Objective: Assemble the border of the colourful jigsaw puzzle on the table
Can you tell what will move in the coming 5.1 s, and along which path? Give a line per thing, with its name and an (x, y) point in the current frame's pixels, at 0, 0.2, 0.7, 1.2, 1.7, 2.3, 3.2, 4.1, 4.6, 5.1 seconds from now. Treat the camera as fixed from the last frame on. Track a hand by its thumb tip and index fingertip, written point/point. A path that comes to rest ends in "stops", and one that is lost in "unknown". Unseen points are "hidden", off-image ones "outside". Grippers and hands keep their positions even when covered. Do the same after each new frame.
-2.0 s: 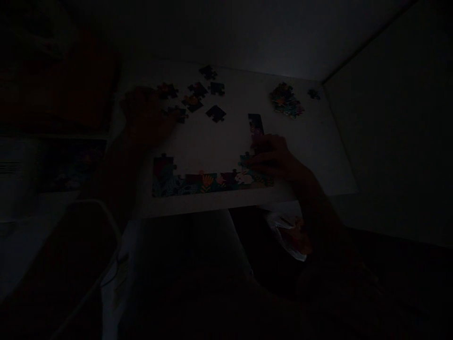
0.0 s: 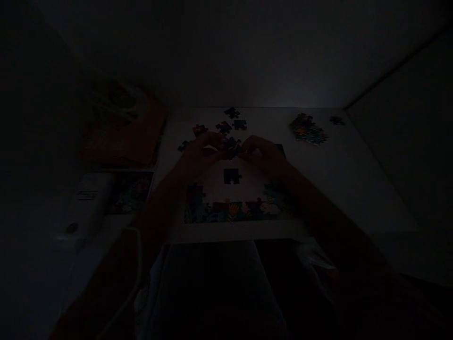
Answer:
dark blue-purple puzzle piece: (231, 147) (231, 151) (234, 148) (236, 149) (276, 129) (264, 148) stops
dark green patterned puzzle piece: (185, 146) (185, 146) (185, 146) (185, 146) hidden hidden (195, 148) (248, 144) (249, 149) (248, 149)
left hand: (226, 155)/(224, 141) (231, 165)/(229, 148) (231, 148)/(224, 155) (232, 149)/(225, 158) (208, 124)/(197, 123) (199, 131)/(192, 122) (196, 154)/(190, 144) (245, 144)/(242, 139) (225, 133)/(220, 128) (211, 135)/(207, 129)
right hand: (237, 156)/(240, 156) (238, 151)/(240, 153) (240, 148)/(241, 151) (233, 163)/(235, 141) (271, 140)/(274, 123) (268, 146)/(265, 134) (266, 144)/(265, 137) (263, 140)/(262, 136) (252, 154)/(248, 141) (251, 155)/(248, 145)

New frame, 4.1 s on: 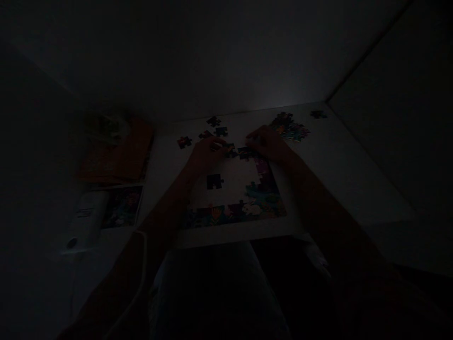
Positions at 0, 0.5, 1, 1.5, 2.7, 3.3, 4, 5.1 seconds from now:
left hand: (227, 150)/(225, 146) (207, 142)/(203, 138) (196, 145)/(192, 140) (196, 143)/(191, 137) (187, 163)/(183, 148) (219, 141)/(214, 131) unknown
right hand: (244, 144)/(245, 139) (234, 159)/(231, 147) (234, 159)/(232, 151) (234, 156)/(231, 144) (235, 152)/(235, 139) (235, 152)/(234, 144) (236, 150)/(235, 145) (237, 151)/(236, 147)

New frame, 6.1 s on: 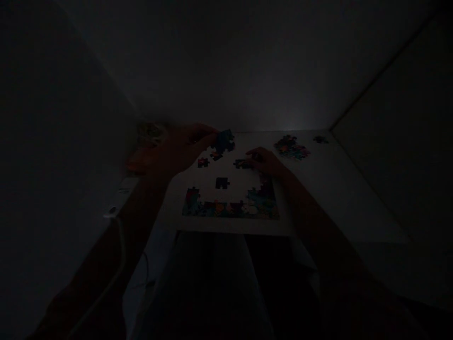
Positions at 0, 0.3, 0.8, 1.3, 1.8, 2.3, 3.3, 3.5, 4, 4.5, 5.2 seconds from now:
blue and teal puzzle piece: (224, 142) (230, 163) (231, 165) stops
orange and blue puzzle piece: (215, 156) (215, 156) (215, 156) (215, 156) (215, 156) (210, 154) (201, 150) (202, 150) (215, 167) (218, 166) (222, 166)
left hand: (217, 140)/(218, 140) (225, 158)/(227, 159) (226, 163)/(226, 157) (216, 163)/(211, 155) (209, 155)/(206, 150) (222, 153)/(220, 148) (203, 153)/(201, 150) (202, 150)/(200, 144) (219, 172)/(217, 158) (220, 171)/(219, 164) (223, 168)/(225, 163)
right hand: (245, 164)/(246, 158) (245, 163)/(246, 157) (238, 174)/(231, 168) (238, 175)/(233, 169) (244, 163)/(242, 157) (245, 161)/(244, 156) (248, 161)/(248, 156) (249, 160)/(248, 154) stops

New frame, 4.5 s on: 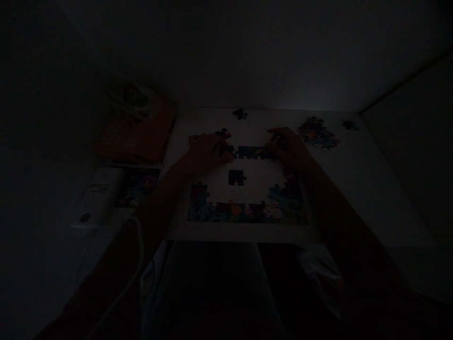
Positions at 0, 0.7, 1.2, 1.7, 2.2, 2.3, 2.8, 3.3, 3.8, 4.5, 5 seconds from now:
red patterned puzzle piece: hidden hidden hidden (209, 150) (208, 148) (207, 147) (203, 153) (201, 160) (203, 162) (201, 177) (200, 178)
left hand: (230, 157)/(226, 148) (233, 154)/(234, 148) (226, 147)/(225, 136) (209, 151)/(204, 145) (214, 154)/(202, 141) (214, 154)/(202, 144) (211, 167)/(203, 156) (194, 168)/(191, 157) (197, 168)/(197, 159) (201, 175)/(194, 170) (205, 179)/(200, 169)

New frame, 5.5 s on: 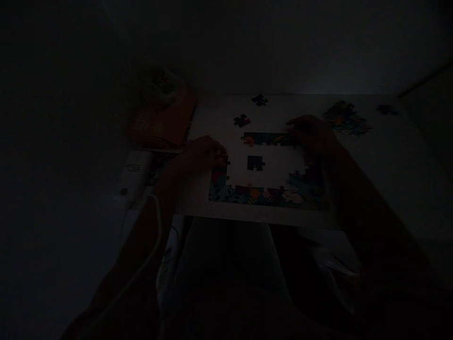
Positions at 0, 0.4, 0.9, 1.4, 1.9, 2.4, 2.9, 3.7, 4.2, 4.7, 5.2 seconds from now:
dark blue corner puzzle piece: (255, 163) (255, 163) (255, 163) (255, 163) (255, 163) (255, 163) (255, 163) (254, 164) (246, 160) (224, 134) (224, 136)
dark puzzle piece with red tip: (242, 121) (241, 121) (228, 131) (221, 147) (221, 148) stops
left hand: (222, 164)/(223, 155) (242, 127)/(234, 118) (228, 126)/(225, 120) (224, 142)/(224, 135) (225, 150)/(224, 144) (225, 150)/(229, 142) (225, 151)/(222, 142) (226, 154)/(221, 139) (228, 155)/(219, 140) (222, 133)/(218, 131) (224, 136)/(219, 131)
right hand: (286, 130)/(285, 126) (285, 130)/(283, 127) (284, 130)/(283, 127) (286, 130)/(285, 126) (286, 131)/(287, 126) (287, 130)/(288, 126) (284, 133)/(286, 130) (260, 173)/(256, 161) (248, 160)/(252, 155) (223, 135)/(228, 132) (220, 136)/(226, 134)

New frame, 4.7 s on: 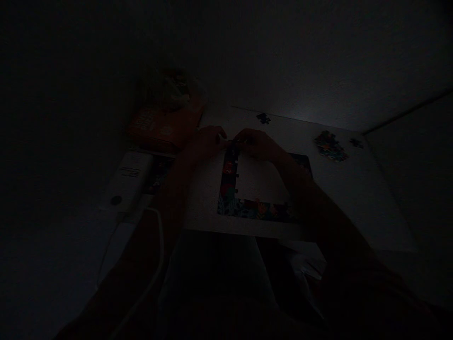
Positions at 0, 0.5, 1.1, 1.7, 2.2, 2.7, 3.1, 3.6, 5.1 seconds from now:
dark knobbed puzzle piece: (263, 118) (263, 118) (264, 118) (252, 120) (243, 126) (242, 129) (247, 133) (256, 156) (244, 155)
left hand: (229, 143)/(224, 140) (230, 147)/(224, 140) (228, 147)/(229, 138) (234, 149)/(229, 138) (234, 148)/(228, 139) (234, 149)/(228, 140) (234, 149)/(231, 140) (233, 152)/(232, 144) (231, 152)/(231, 143)
right hand: (231, 145)/(234, 143) (226, 146)/(230, 144) (258, 126)/(267, 120) (247, 126)/(252, 122) (246, 131)/(248, 126) (241, 136)/(243, 125) (245, 140)/(247, 133) (256, 161)/(257, 153) (242, 166)/(245, 149)

